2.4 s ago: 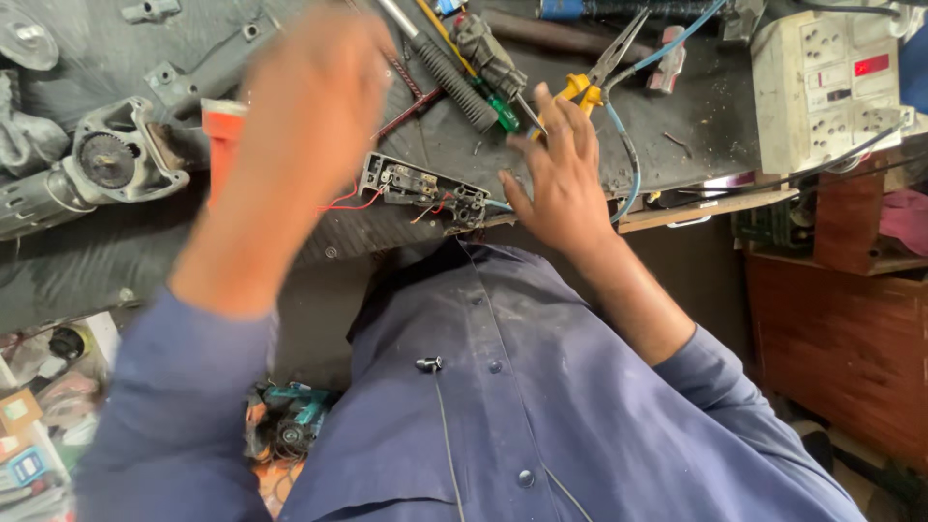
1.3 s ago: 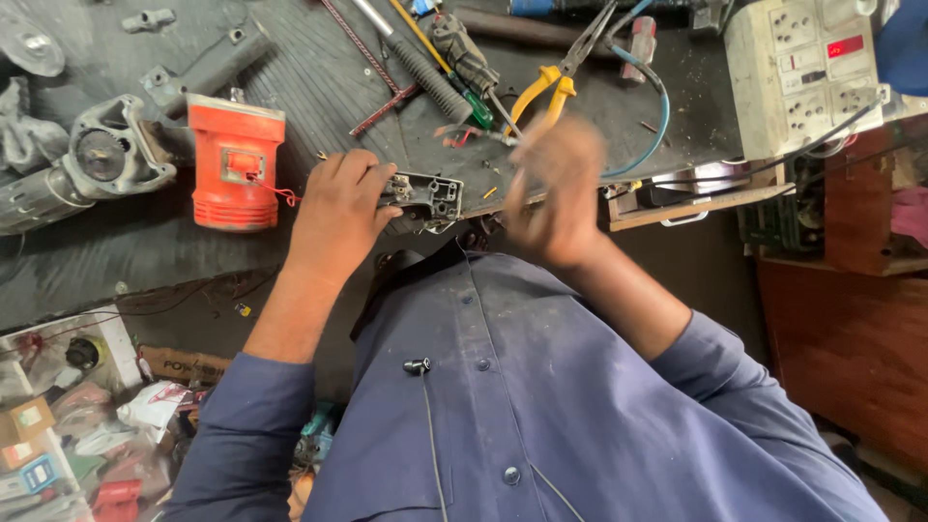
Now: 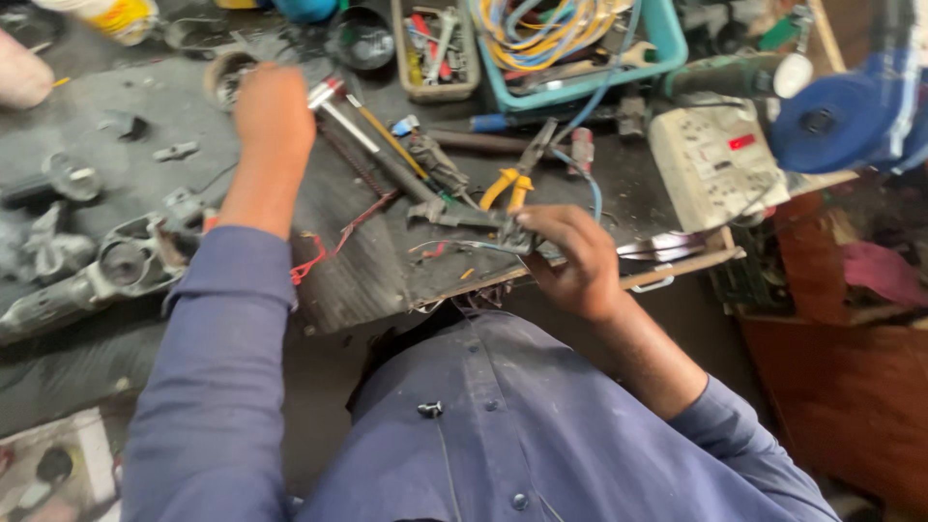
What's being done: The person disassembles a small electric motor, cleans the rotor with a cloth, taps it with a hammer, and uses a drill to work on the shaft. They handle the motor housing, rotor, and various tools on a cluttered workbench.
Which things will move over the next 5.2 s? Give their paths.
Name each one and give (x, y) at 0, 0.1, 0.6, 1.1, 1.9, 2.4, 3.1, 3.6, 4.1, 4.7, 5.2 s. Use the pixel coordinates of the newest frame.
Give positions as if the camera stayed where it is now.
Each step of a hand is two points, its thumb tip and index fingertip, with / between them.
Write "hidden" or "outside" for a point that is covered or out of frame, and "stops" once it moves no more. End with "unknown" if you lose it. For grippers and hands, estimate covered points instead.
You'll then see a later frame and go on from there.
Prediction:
grey plastic handle shell: (478, 222) (546, 188) outside outside outside stops
red-headed mallet with ribbed grip: (377, 152) (377, 152) (377, 152) (377, 152) (377, 152) (362, 136) (410, 205) (503, 249) (526, 224) (518, 190) (518, 190)
green-handled screwdriver with yellow shaft: (403, 152) (403, 152) (403, 152) (403, 152) (403, 152) (399, 144) (501, 75) (854, 157) (554, 216) (487, 227) (508, 160)
bundle of dark tools with red tip: (438, 162) (438, 162) (438, 162) (438, 162) (438, 162) (429, 148) (553, 98) (853, 144) (594, 243) (522, 238) (548, 173)
yellow-handled pliers: (522, 171) (522, 171) (522, 171) (522, 171) (522, 171) (522, 171) (522, 171) (522, 171) (522, 171) (458, 198) (422, 197)
left hand: (300, 83)/(299, 71) (306, 86)/(300, 81) (368, 240)/(363, 227) (343, 288)/(339, 277) (386, 216)/(378, 192) (398, 182)/(403, 167) (411, 262)/(416, 249) (465, 300)/(480, 295) (485, 238)/(517, 208) (434, 244)/(429, 190) (412, 248)/(390, 205)
right hand: (522, 248)/(526, 220) (571, 228)/(593, 202) (713, 45)/(755, 27) outside (449, 229)/(446, 202) (415, 174)/(413, 126) (491, 128)/(511, 66) (794, 164)/(829, 114) (573, 250)/(599, 212) (529, 252)/(536, 207) (518, 191)/(545, 147)

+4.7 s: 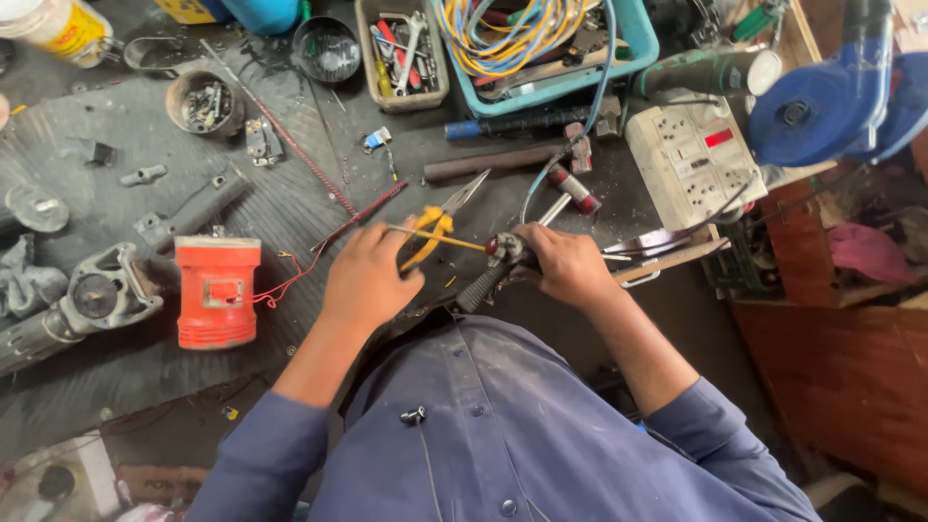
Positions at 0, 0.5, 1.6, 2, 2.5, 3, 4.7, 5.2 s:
green-handled screwdriver with yellow shaft: (471, 245) (490, 177) (560, 208) (596, 247) (421, 204) (316, 149) stops
bundle of dark tools with red tip: (509, 249) (522, 189) (609, 216) (652, 265) (458, 199) (414, 154) hidden hidden
yellow-handled pliers: (441, 216) (402, 217) (503, 114) (547, 58) stops
red T-handle rebar wrench: (287, 139) (287, 139) (287, 139) (287, 139) (289, 161) (307, 195) (297, 171) (297, 171)
left hand: (416, 270)/(407, 216) (394, 276)/(367, 234) (469, 158)/(473, 110) (476, 140)/(458, 106) (340, 234)/(337, 222) (329, 308)/(323, 290) (148, 400)/(153, 396) (185, 351)/(193, 343)
right hand: (513, 273)/(518, 228) (499, 213)/(524, 168) (580, 226)/(596, 217) (617, 275)/(638, 263) (431, 229)/(447, 195) (365, 171)/(388, 137) unknown

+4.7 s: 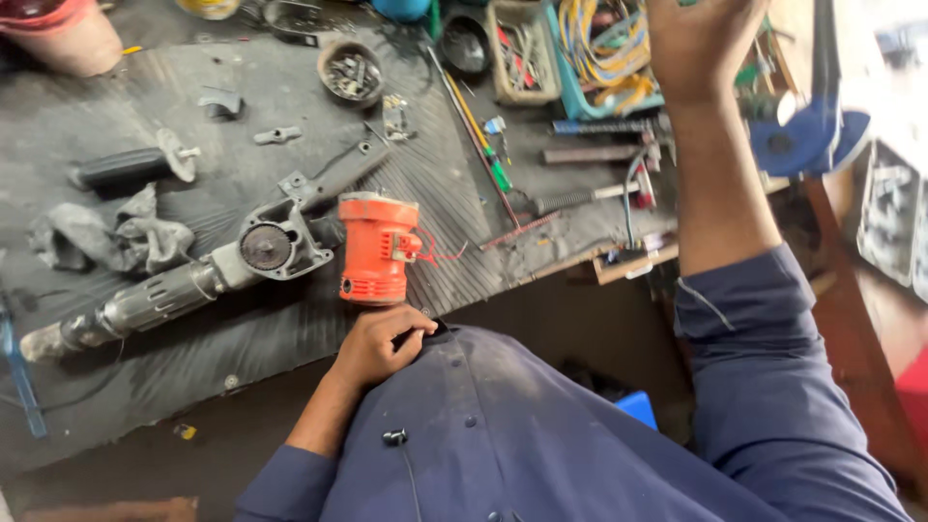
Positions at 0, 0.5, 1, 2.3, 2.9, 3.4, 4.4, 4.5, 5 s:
green-handled screwdriver with yellow shaft: (478, 135) (478, 135) (478, 135) (478, 135) (478, 135) (494, 148) (397, 103) (393, 115) (411, 136)
orange motor housing: (377, 251) (377, 251) (377, 251) (421, 243) (422, 248) (431, 252) (441, 232) (433, 240) (430, 242)
grey metal bearing end plate: (378, 200) (378, 200) (378, 200) (418, 193) (422, 200) (419, 205) (441, 194) (427, 203) (426, 205)
left hand: (427, 326)/(435, 322) (450, 285)/(455, 279) (462, 268)/(464, 260) (433, 290)/(388, 229) (410, 299)/(386, 240) (402, 290)/(398, 256) (512, 62)/(500, 75) (490, 56)/(483, 97) (490, 57)/(474, 125)

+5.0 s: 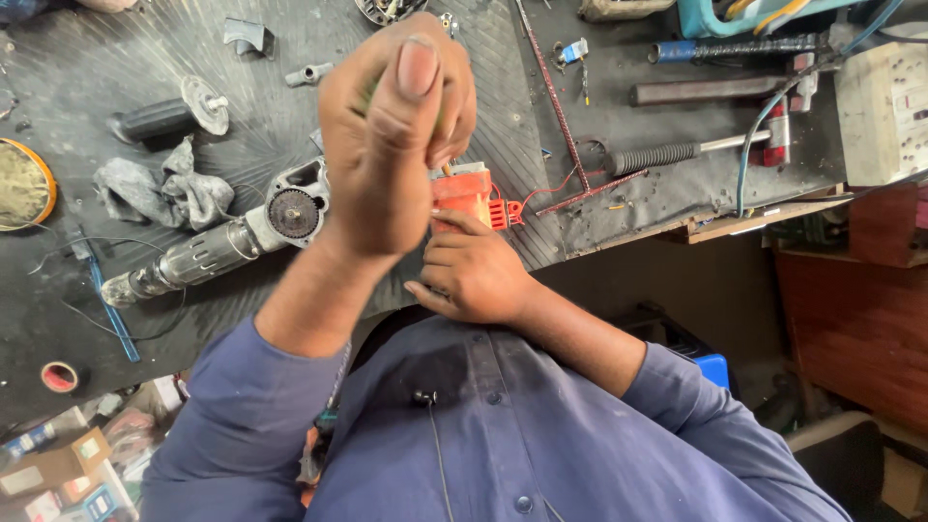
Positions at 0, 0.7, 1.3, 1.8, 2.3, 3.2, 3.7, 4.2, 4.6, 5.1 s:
green-handled screwdriver with yellow shaft: (406, 116) (430, 245) (452, 275) (418, 260) (400, 255) stops
orange motor housing: (463, 215) (467, 212) (464, 210) (466, 226) (476, 221) (484, 218) stops
grey metal bearing end plate: (460, 170) (459, 164) (456, 165) (445, 159) (464, 142) (634, 115) (677, 165) (653, 244) (678, 227) (769, 152)
motor rotor with white fan: hidden hidden hidden hidden (459, 155) (609, 186) (661, 232) (611, 272) (634, 259) (625, 239)
left hand: (421, 75)/(439, 150) (442, 329)/(437, 304) (493, 415)/(474, 367) (438, 263)/(432, 228) (489, 235)/(433, 165) (597, 245)/(571, 206) (631, 282)/(619, 261) (594, 287)/(604, 263) (620, 286)/(617, 253) (603, 268)/(599, 239)
right hand: (413, 291)/(436, 283) (430, 290)/(440, 278) (439, 292)/(443, 279) (468, 167)/(469, 140) (479, 142)/(478, 127) (673, 150)/(682, 140) (712, 215)/(728, 193) (758, 331)/(797, 256) (757, 310)/(712, 178) (846, 234)/(780, 126)

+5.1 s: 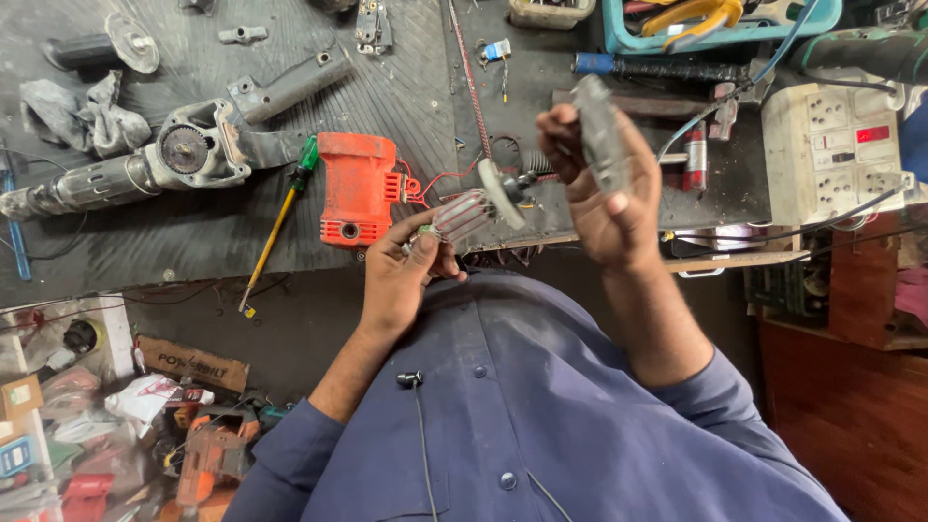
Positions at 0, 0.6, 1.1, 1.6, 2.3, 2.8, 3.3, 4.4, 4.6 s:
grey metal bearing end plate: (599, 138) (509, 137) stops
motor rotor with white fan: (464, 215) (453, 230) (461, 228) (467, 227) (456, 233) (541, 185) (474, 245) (240, 367) (241, 367)
grey cloth rag: (84, 116) (84, 116) (84, 116) (84, 116) (84, 116) (84, 116) hidden (293, 333) (275, 321)
left hand: (431, 238)/(445, 213) (413, 242)/(442, 219) (422, 245)/(442, 214) (430, 240)/(449, 212) (416, 236)/(455, 226) (463, 249)/(463, 225) unknown
right hand: (603, 199)/(581, 98) (497, 168)/(526, 98) (516, 241)/(513, 190) (527, 240)/(525, 193) (497, 290)/(477, 164) (513, 207)/(503, 172) (434, 269)/(438, 237) (223, 387)/(231, 347) (226, 384)/(232, 350)

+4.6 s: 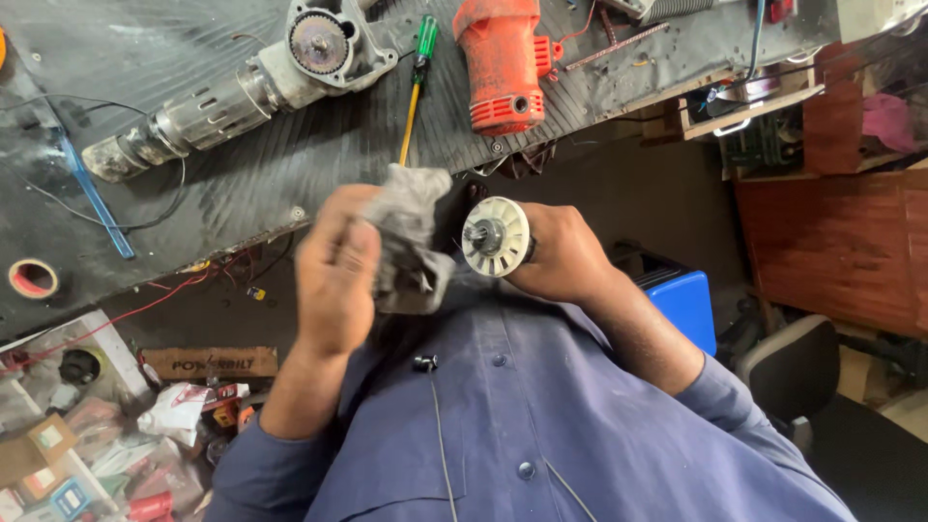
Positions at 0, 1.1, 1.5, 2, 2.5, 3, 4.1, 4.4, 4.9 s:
motor rotor with white fan: (503, 239) (502, 251) (504, 261) (512, 265) (513, 285) (503, 259) (656, 50) (676, 13) outside
grey cloth rag: (407, 239) (479, 272) (486, 281) (486, 291) (484, 305) (490, 283) (432, 85) outside outside
left hand: (396, 235)/(412, 219) (468, 264)/(460, 235) (484, 266)/(469, 249) (483, 282)/(467, 266) (501, 308)/(491, 257) (491, 270)/(499, 249) (447, 69)/(449, 43) (576, 59)/(582, 22) (654, 43)/(649, 9)
right hand: (491, 260)/(486, 226) (467, 279)/(466, 243) (477, 300)/(474, 256) (477, 298)/(475, 262) (486, 327)/(475, 283) (488, 278)/(488, 246) (691, 31)/(639, 34) outside outside

